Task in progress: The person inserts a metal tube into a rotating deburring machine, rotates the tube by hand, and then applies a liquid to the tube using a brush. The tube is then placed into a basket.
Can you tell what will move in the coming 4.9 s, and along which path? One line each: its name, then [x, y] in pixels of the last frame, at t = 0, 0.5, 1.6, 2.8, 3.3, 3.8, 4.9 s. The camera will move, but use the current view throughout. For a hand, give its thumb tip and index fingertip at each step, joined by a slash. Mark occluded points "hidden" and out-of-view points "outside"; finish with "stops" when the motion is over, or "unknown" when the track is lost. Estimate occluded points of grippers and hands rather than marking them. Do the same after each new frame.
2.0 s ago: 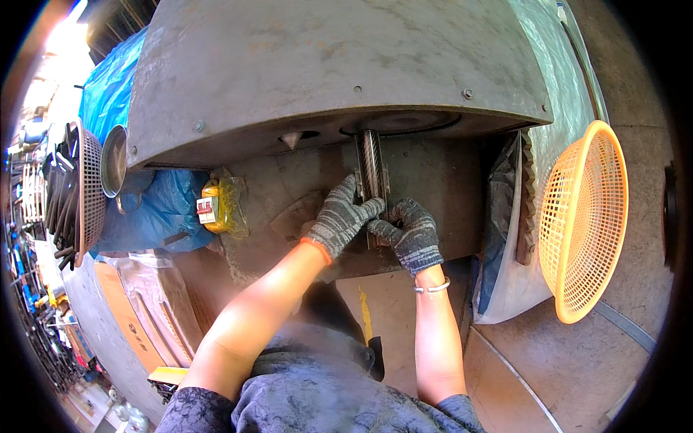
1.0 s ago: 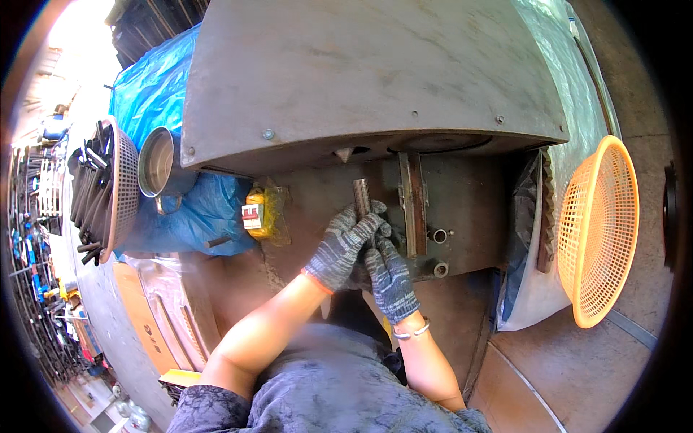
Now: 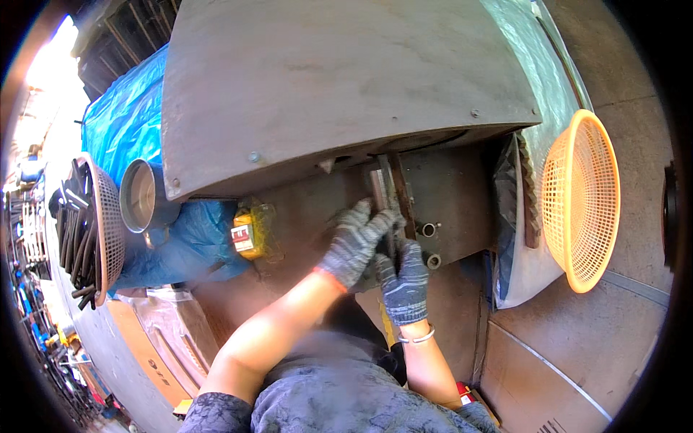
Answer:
dark tapered metal tube: [383, 208] [417, 180] [404, 230] hidden hidden hidden [140, 287]
left hand: [391, 213]/[396, 209] [424, 184]/[430, 183] [406, 209]/[405, 189] [135, 307]/[140, 294] [157, 329]/[157, 317] [146, 326]/[141, 309] [156, 295]/[145, 274]
right hand: [385, 253]/[391, 237] [422, 218]/[424, 200] [397, 262]/[402, 249] [152, 253]/[143, 235] [182, 177]/[185, 160] [144, 218]/[140, 204] [159, 296]/[156, 283]

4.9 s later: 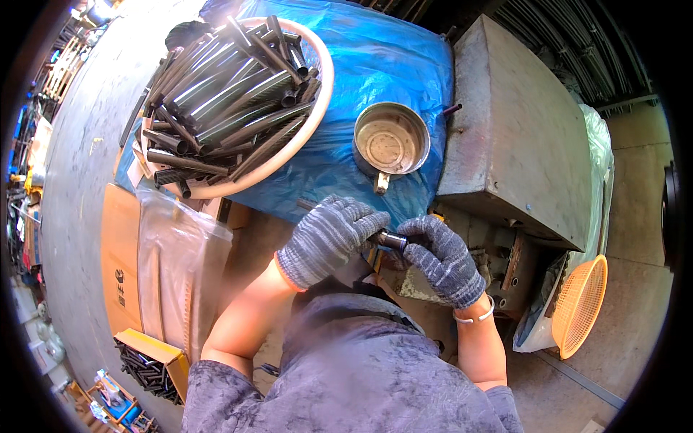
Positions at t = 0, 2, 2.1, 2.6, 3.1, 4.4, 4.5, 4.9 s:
dark tapered metal tube: [341, 221] [373, 227] [373, 227] [373, 225] [376, 224] [384, 228] [384, 229] [369, 225]
small black cap with blue ring: [394, 241] [376, 274] [376, 274] [375, 272] [378, 270] [390, 274] [386, 275] [375, 274]
left hand: [365, 240]/[387, 216] [366, 199]/[391, 205] [367, 200]/[390, 205] [367, 205]/[383, 206] [371, 209]/[387, 207] [386, 222]/[392, 214] [382, 221]/[391, 213] [364, 208]/[383, 207]
right hand: [408, 247]/[403, 232] [380, 283]/[387, 265] [379, 283]/[387, 264] [379, 281]/[384, 261] [384, 278]/[387, 256] [396, 265]/[396, 268] [395, 266]/[394, 268] [384, 273]/[384, 264]

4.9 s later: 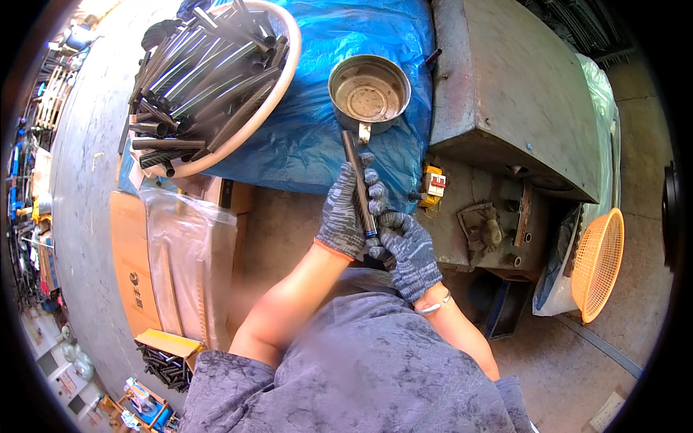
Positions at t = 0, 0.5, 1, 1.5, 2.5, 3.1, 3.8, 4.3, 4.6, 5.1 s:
dark tapered metal tube: [357, 181] [348, 180] [342, 181] [343, 177] [425, 146] [495, 189] [489, 192] [486, 191] stops
small black cap with blue ring: [370, 233] [360, 228] [353, 225] [356, 227] [417, 206] [469, 236] [467, 236] [465, 236] stops
left hand: [348, 162]/[370, 161] [332, 162]/[356, 165] [328, 168]/[352, 167] [331, 164]/[355, 170] [423, 150]/[439, 150] [491, 186]/[502, 195] [485, 187]/[497, 197] [483, 188]/[493, 195] stops
right hand: [379, 231]/[379, 222] [363, 237]/[369, 220] [357, 234]/[363, 218] [359, 234]/[368, 224] [418, 212]/[431, 203] [464, 241]/[479, 236] [461, 244]/[479, 237] [457, 243]/[475, 235] stops

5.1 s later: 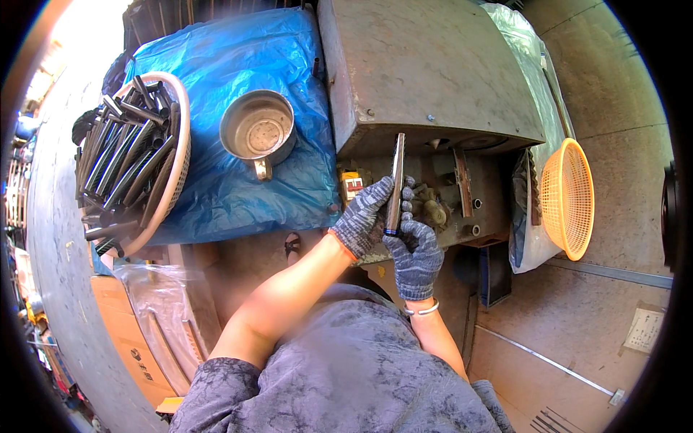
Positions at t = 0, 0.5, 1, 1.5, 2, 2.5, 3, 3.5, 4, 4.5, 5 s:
dark tapered metal tube: [396, 181] [392, 180] [386, 178] [383, 181] [377, 179] [384, 176] [386, 178] [384, 178] [377, 179] [379, 179] [386, 169]
left hand: [388, 179]/[409, 181] [383, 180]/[408, 180] [383, 179]/[403, 180] [391, 187]/[398, 184] [396, 188]/[400, 188] [390, 180]/[405, 183] [391, 184]/[403, 187] [396, 191]/[399, 189] [398, 196]/[394, 192] [404, 193]/[399, 189] [401, 203]/[398, 189]
right hand: [386, 238]/[403, 228] [383, 238]/[400, 229] [384, 239]/[401, 228] [388, 240]/[399, 227] [390, 237]/[398, 226] [400, 233]/[407, 221] [393, 237]/[402, 223] [390, 238]/[399, 223] [388, 240]/[397, 223] [390, 237]/[396, 222] [394, 229]/[391, 216]

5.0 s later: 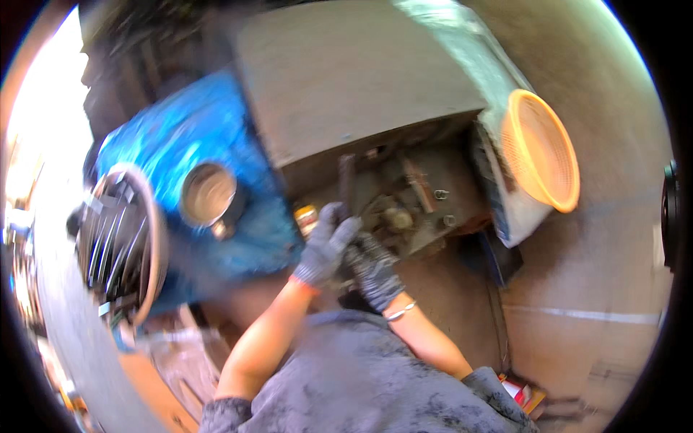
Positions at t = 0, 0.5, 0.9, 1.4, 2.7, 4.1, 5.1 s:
dark tapered metal tube: [346, 193] [353, 204] [434, 228] [533, 161] [533, 161] [533, 161] hidden
left hand: [349, 222]/[346, 210] [359, 233]/[360, 213] [412, 238]/[417, 213] [374, 257]/[370, 241] [480, 311]/[481, 299] [453, 307]/[450, 297] [356, 334]/[348, 324]
right hand: [348, 249]/[344, 237] [389, 243]/[389, 237] [482, 224]/[475, 221] [505, 178]/[502, 174] [488, 344]/[486, 343] [483, 336]/[481, 335] [360, 320]/[354, 314]

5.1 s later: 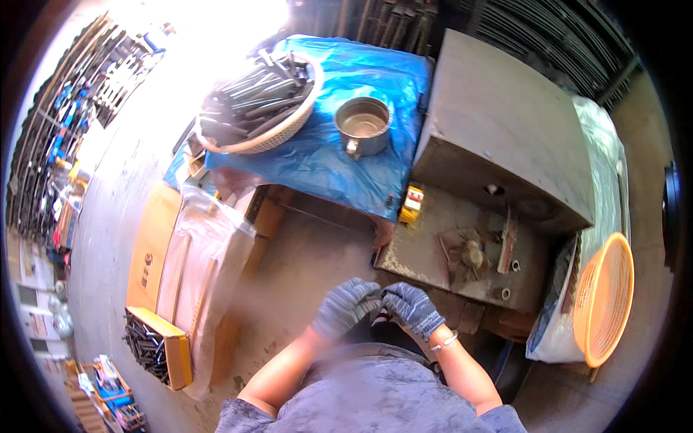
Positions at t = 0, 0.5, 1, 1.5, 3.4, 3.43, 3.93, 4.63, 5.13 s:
dark tapered metal tube: hidden hidden [264, 98] [376, 115] [500, 232] stops
left hand: [374, 305]/[377, 291] [250, 144]/[243, 124] [239, 118]/[239, 102] [342, 189]/[339, 170] [503, 254]/[501, 241] stops
right hand: [387, 299]/[385, 293] [330, 183]/[338, 171] [334, 182]/[344, 157] [383, 117]/[379, 111] [500, 264]/[512, 258] [500, 265]/[512, 259] [494, 267]/[500, 266] stops

